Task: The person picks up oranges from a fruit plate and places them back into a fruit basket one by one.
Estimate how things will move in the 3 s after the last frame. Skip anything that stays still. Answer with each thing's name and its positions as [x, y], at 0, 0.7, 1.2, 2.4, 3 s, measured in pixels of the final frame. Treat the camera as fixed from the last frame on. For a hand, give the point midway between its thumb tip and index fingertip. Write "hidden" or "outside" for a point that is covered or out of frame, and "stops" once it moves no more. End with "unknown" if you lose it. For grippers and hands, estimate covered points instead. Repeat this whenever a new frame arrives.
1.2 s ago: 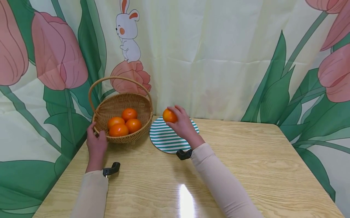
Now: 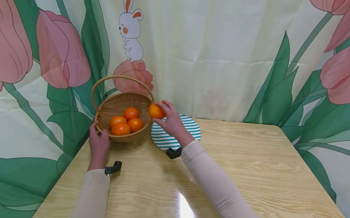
orange: [156, 111] [150, 109] [144, 110] [138, 124] [137, 124]
right hand: [155, 111] [148, 109] [143, 111] [142, 119] [156, 120]

